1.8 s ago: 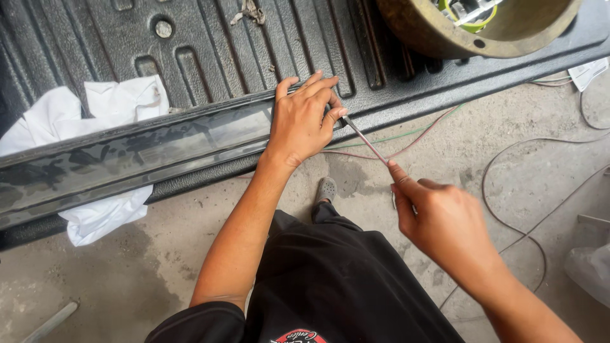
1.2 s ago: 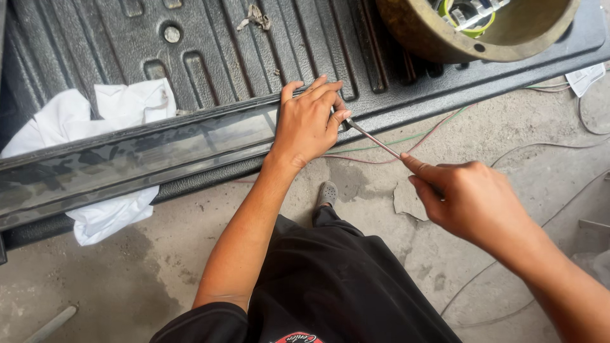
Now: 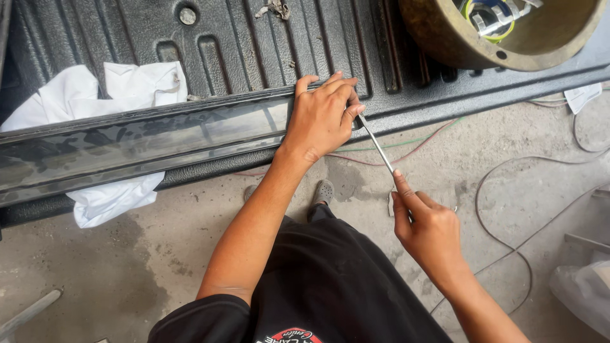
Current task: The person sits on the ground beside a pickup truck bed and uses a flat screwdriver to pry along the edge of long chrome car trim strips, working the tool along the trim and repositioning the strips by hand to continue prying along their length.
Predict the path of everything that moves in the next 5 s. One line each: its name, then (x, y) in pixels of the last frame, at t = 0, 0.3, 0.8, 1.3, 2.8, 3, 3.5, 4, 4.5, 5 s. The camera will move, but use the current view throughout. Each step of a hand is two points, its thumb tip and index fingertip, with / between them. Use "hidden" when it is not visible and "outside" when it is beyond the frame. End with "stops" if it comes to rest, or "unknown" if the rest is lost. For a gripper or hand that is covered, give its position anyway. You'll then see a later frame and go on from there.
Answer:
flat screwdriver with black handle: (390, 168) (400, 165) (389, 165) (399, 167) (405, 164) (406, 161) (395, 168) (410, 174) (400, 181) (399, 165)
left hand: (359, 106)/(351, 106) (358, 106)/(352, 105) (359, 106)/(352, 105) (361, 109)/(354, 107) (362, 103)/(357, 94) (362, 103)/(358, 96) (361, 101)/(357, 96) (368, 132)/(362, 119) (357, 111)/(350, 110) (358, 112)/(354, 109)
right hand: (394, 196)/(392, 168) (412, 195)/(409, 172) (394, 197)/(392, 169) (410, 199)/(406, 174) (419, 195)/(413, 170) (422, 190)/(415, 167) (401, 198)/(399, 173) (406, 200)/(412, 179) (408, 209)/(408, 185) (412, 193)/(405, 169)

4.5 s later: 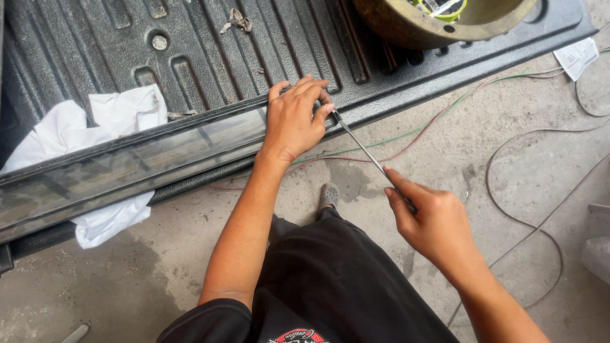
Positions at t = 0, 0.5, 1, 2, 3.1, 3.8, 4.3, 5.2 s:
flat screwdriver with black handle: (378, 166) (372, 150) (369, 157) (385, 140) (367, 153) (368, 158) (366, 149) (371, 153)
long glossy dark trim strip: (152, 160) (154, 161) (157, 165) (159, 168) (235, 128) (240, 122) stops
left hand: (330, 106)/(324, 106) (331, 107)/(327, 105) (332, 105)/(327, 104) (329, 103)/(327, 103) (317, 103)/(309, 99) (309, 102)/(301, 108) (309, 101)/(300, 106) (307, 98)/(298, 103)
right hand: (390, 192)/(387, 169) (388, 175)/(379, 154) (375, 186)/(371, 158) (403, 163)/(398, 145) (387, 188)/(377, 158) (378, 192)/(372, 161) (379, 183)/(370, 154) (382, 183)/(375, 151)

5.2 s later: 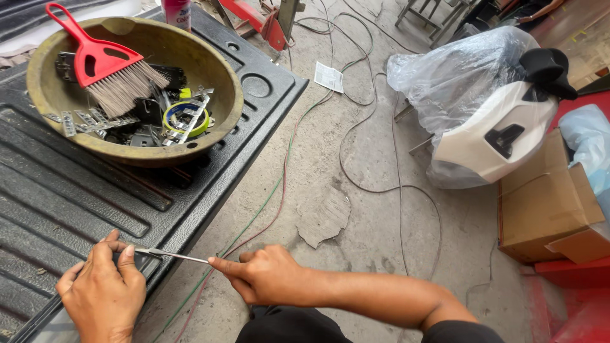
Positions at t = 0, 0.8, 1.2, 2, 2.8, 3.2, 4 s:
flat screwdriver with black handle: (202, 261) (210, 264) (205, 259) (231, 253) (208, 258) (223, 256) (192, 253)
long glossy dark trim strip: (51, 330) (60, 321) (59, 310) outside outside outside hidden
left hand: (126, 249)/(121, 258) (134, 250)/(127, 256) (129, 249)/(122, 261) (135, 248)/(126, 237) (136, 247)/(134, 246) (146, 249)/(142, 241) (111, 235)/(107, 247)
right hand: (229, 276)/(205, 256) (237, 284)/(215, 264) (241, 273)/(217, 257) (257, 268)/(239, 252) (239, 268)/(215, 257) (251, 267)/(232, 254) (217, 272)/(198, 254)

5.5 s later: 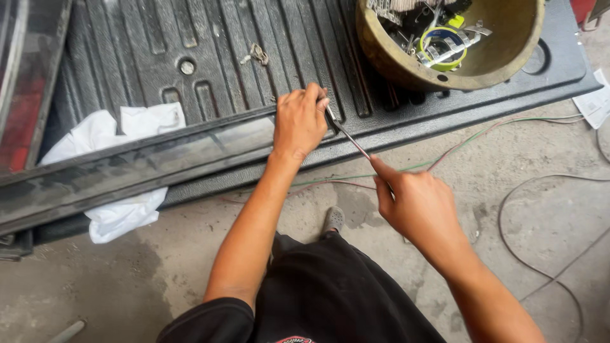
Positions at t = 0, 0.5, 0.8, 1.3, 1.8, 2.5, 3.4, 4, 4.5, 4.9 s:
right hand: (379, 180)/(372, 158) (380, 176)/(371, 154) (382, 172)/(372, 151) (386, 178)/(377, 156) (374, 177)/(366, 156) (377, 176)/(371, 156) (382, 180)/(377, 160) (387, 170)/(378, 152) (379, 164)/(370, 146) (380, 173)/(373, 152)

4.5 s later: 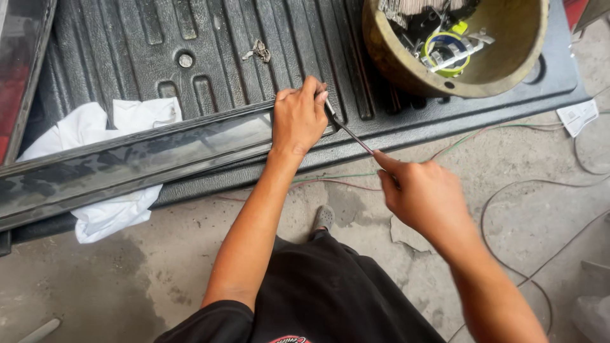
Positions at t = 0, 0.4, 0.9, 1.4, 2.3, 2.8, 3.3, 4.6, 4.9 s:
flat screwdriver with black handle: (371, 152) (360, 153) (360, 163) (376, 196) (357, 163) (357, 149) (356, 147) (356, 147) (351, 147)
right hand: (380, 168)/(371, 149) (381, 177)/(374, 156) (369, 187)/(366, 169) (377, 220)/(375, 197) (364, 188)/(362, 165) (366, 172)/(361, 152) stops

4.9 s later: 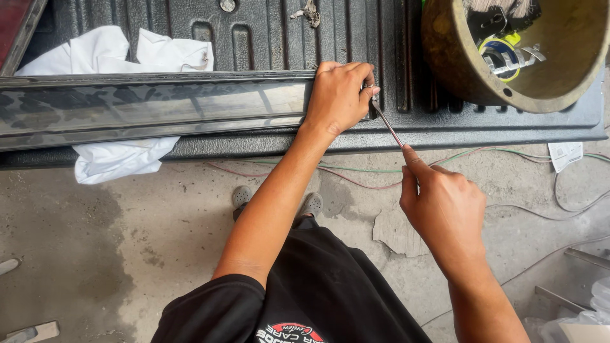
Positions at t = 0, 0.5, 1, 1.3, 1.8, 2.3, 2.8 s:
flat screwdriver with black handle: (399, 143) (403, 141) (400, 148) (410, 149) (404, 152) (409, 155) (390, 149)
long glossy dark trim strip: (176, 106) (177, 106) (182, 106) (188, 105) (218, 113) hidden hidden
left hand: (379, 90)/(368, 86) (378, 91)/(369, 87) (380, 90)/(371, 82) (380, 90)/(369, 86) (377, 91)/(369, 76) (352, 84)/(340, 86) (351, 85)/(338, 87)
right hand: (410, 169)/(406, 148) (413, 168)/(409, 147) (412, 176)/(410, 153) (418, 177)/(416, 154) (411, 182)/(409, 167) (409, 192)/(402, 165) (396, 185)/(391, 156)

